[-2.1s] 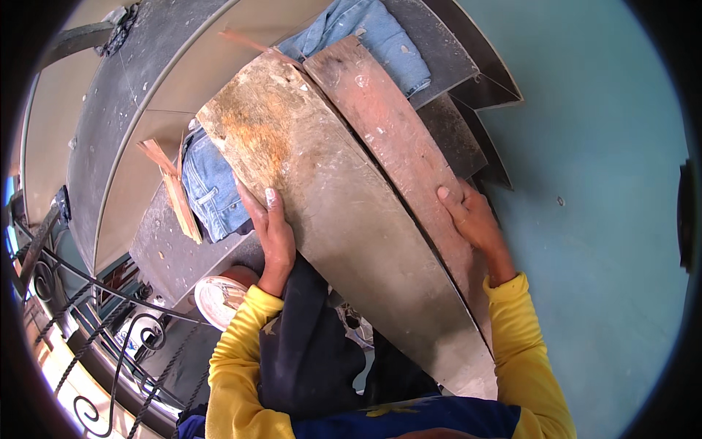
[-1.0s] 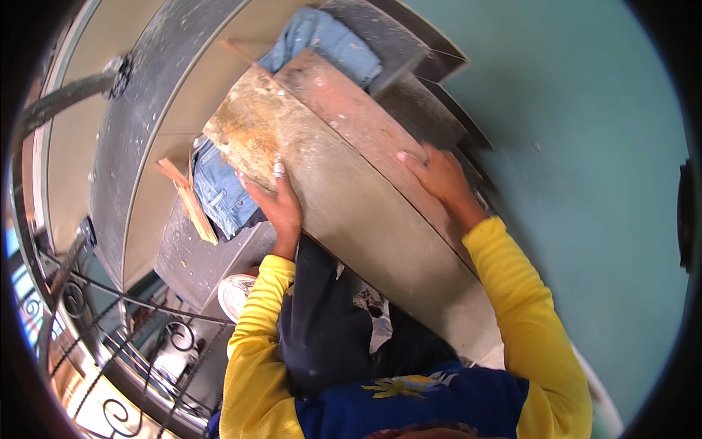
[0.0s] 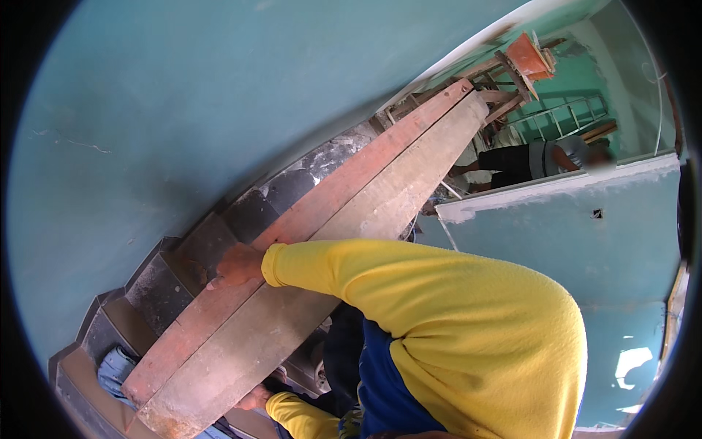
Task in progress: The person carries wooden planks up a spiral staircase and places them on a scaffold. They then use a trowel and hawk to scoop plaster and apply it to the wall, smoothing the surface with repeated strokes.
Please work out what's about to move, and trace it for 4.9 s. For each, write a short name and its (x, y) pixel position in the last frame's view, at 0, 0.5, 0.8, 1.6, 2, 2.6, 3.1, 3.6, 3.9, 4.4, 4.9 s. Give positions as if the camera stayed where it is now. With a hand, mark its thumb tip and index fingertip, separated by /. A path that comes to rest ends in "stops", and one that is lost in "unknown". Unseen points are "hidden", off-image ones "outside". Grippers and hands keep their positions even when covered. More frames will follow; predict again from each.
narrow reddish wooden plank: (291, 228) (268, 251) stops
left hand: (226, 396)/(224, 385) (239, 416)/(237, 406) (246, 307)/(220, 309) (251, 298)/(222, 303) (250, 291)/(222, 297) (240, 314)/(217, 317) (242, 425)/(237, 429) outside (272, 415)/(257, 431) (412, 244)/(402, 230) (469, 222)/(463, 216)
right hand: (213, 288)/(233, 277) (229, 272)/(218, 246) (311, 236)/(302, 202) (311, 237)/(301, 205) (309, 229)/(299, 198) (308, 221)/(298, 195) (319, 223)/(307, 201) (308, 242)/(298, 209) (326, 236)/(318, 204) (460, 189)/(461, 185) (431, 243)/(430, 248)

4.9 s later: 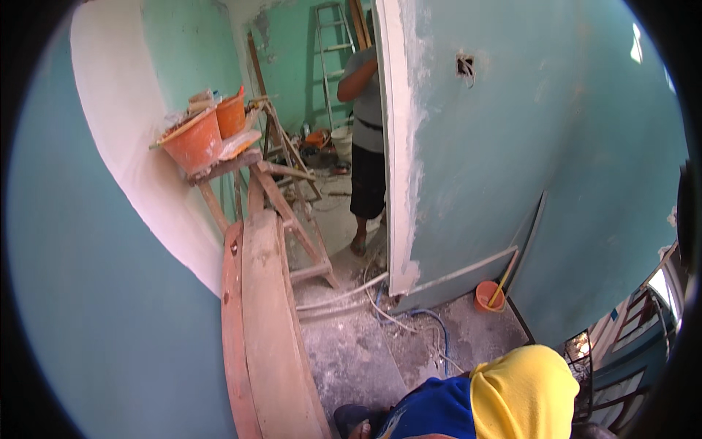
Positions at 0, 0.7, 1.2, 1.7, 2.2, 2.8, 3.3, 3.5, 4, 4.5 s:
orange plaster bucket with yellow handle: (194, 143) (194, 143) (194, 143) (194, 143) (191, 145) (182, 161) (167, 261) (184, 282) (206, 290) (235, 288)
flat orange plastic scraper: (239, 144) (239, 144) (239, 144) (239, 144) (238, 145) (252, 141) (282, 151) (278, 150) (232, 131) (147, 172)
wooden-handled scoop trowel: hidden (186, 111) (186, 111) (186, 111) (186, 111) (180, 117) (162, 204) (175, 221) (183, 219) (215, 185)
rectangular steel finishing trowel: (201, 103) (201, 103) (201, 103) (201, 103) (201, 103) (195, 110) (182, 193) (195, 214) (206, 218) (213, 203)
left hand: (368, 401)/(361, 393) (314, 330)/(312, 326) (238, 264)/(235, 261) (191, 195)/(193, 199) (166, 136)/(169, 153) (153, 153)/(153, 161) (151, 265)/(153, 265) (166, 265)/(167, 269) (179, 257)/(181, 263) (169, 207)/(169, 214)
right hand: (405, 375)/(414, 370) (388, 329)/(400, 328) (376, 318)/(388, 318) (286, 193)/(286, 200) (253, 139)/(255, 147) (272, 136)/(270, 139) (312, 145)/(308, 147) (308, 144)/(303, 148) (263, 122)/(258, 130) (182, 162)/(173, 172)

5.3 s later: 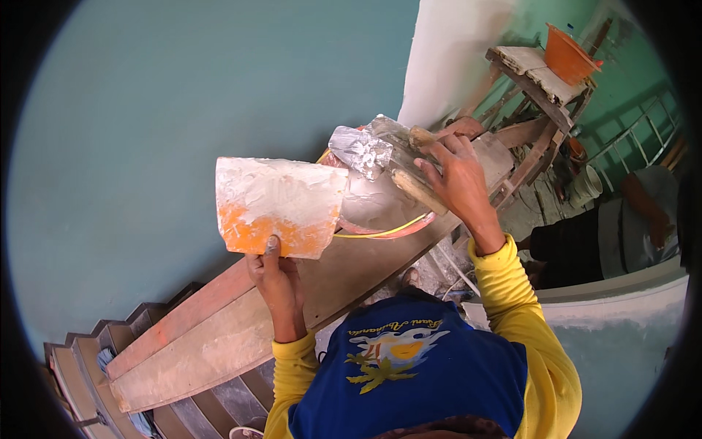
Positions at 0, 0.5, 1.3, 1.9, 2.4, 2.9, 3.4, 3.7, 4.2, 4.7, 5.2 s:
flat orange plastic scraper: (280, 206) (375, 148) (365, 153) (281, 190) (278, 199) (285, 191) (281, 188) (290, 190) (369, 213) (310, 192) (325, 165)
wooden-handled scoop trowel: (382, 165) (382, 165) (382, 165) (382, 165) (382, 165) (380, 166) (416, 176) (446, 201) (435, 222) (470, 184) (435, 224)
left hand: (274, 237)/(267, 224) (371, 164)/(366, 150) (372, 170)/(373, 158) (262, 213)/(262, 195) (258, 226)/(255, 209) (266, 219)/(263, 203) (273, 215)/(261, 200) (270, 216)/(265, 199) (329, 208)/(340, 192) (282, 204)/(285, 186) (309, 190)/(293, 173)
right hand: (423, 165)/(430, 148) (426, 182)/(428, 177) (427, 195)/(429, 187) (479, 159)/(484, 147) (430, 153)/(435, 134) (406, 195)/(408, 171) (438, 204)/(448, 182) (446, 212)/(453, 193) (451, 224)/(447, 220) (477, 228)/(485, 218) (458, 254)/(466, 237)

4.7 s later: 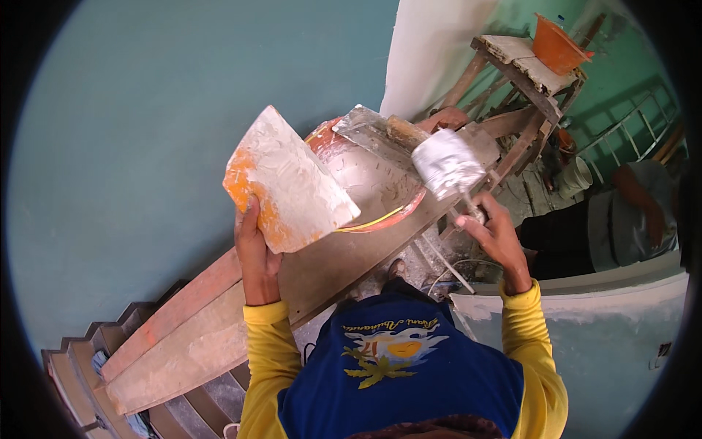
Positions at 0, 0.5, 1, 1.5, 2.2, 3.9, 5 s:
flat orange plastic scraper: (285, 183) (298, 155) (327, 187) (251, 216) (273, 182) (309, 196) (306, 221)
wooden-handled scoop trowel: (452, 173) (415, 214) (407, 183) (388, 174) (387, 205) (389, 198) (383, 245)
left hand: (256, 196)/(261, 178) (281, 181)/(267, 164) (318, 206)/(305, 188) (236, 240)/(221, 224) (258, 206)/(246, 189) (270, 203)/(276, 181) (276, 223)/(284, 203)
right hand: (459, 219)/(467, 209) (438, 245)/(447, 228) (428, 216)/(437, 200) (424, 205)/(419, 216) (413, 247)/(419, 225) (430, 202)/(436, 224) (423, 237)/(420, 217)

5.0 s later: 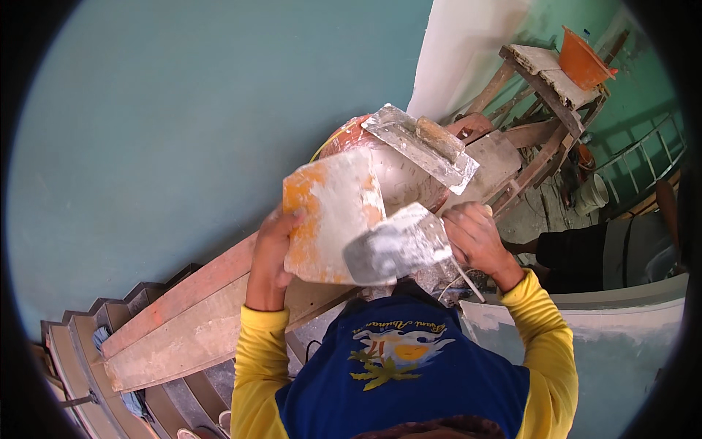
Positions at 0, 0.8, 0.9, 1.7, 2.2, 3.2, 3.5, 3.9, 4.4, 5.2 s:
flat orange plastic scraper: (331, 214) (266, 220) (281, 204) (622, 263) hidden hidden hidden hidden hidden hidden
wooden-handled scoop trowel: (406, 244) (351, 167) (348, 164) hidden hidden hidden hidden hidden hidden hidden
left hand: (301, 213)/(310, 194) (225, 242)/(236, 218) (236, 228)/(249, 203) (527, 276)/(533, 274) (611, 276)/(611, 274) (643, 308)/(658, 281) (644, 307)/(657, 280) (646, 301)/(657, 276) stops
right hand: (444, 239)/(443, 219) (390, 202)/(390, 176) (381, 199)/(384, 177) (605, 292)/(614, 285) unknown

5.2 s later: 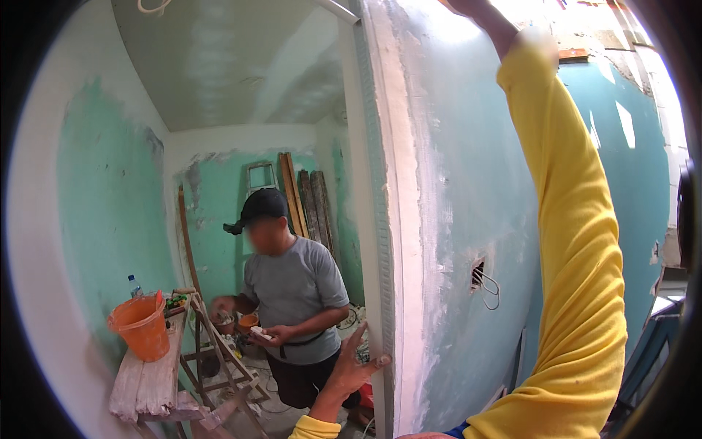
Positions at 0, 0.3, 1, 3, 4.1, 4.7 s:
flat orange plastic scraper: hidden hidden hidden hidden (555, 286) (531, 397)
left hand: (391, 359)/(364, 324) (392, 360)/(365, 327) (394, 361)/(367, 326) (392, 360)/(368, 323) (385, 350)/(353, 327) (157, 313)/(144, 308)
right hand: outside outside outside outside (573, 300)/(575, 285) (541, 392)/(531, 394)

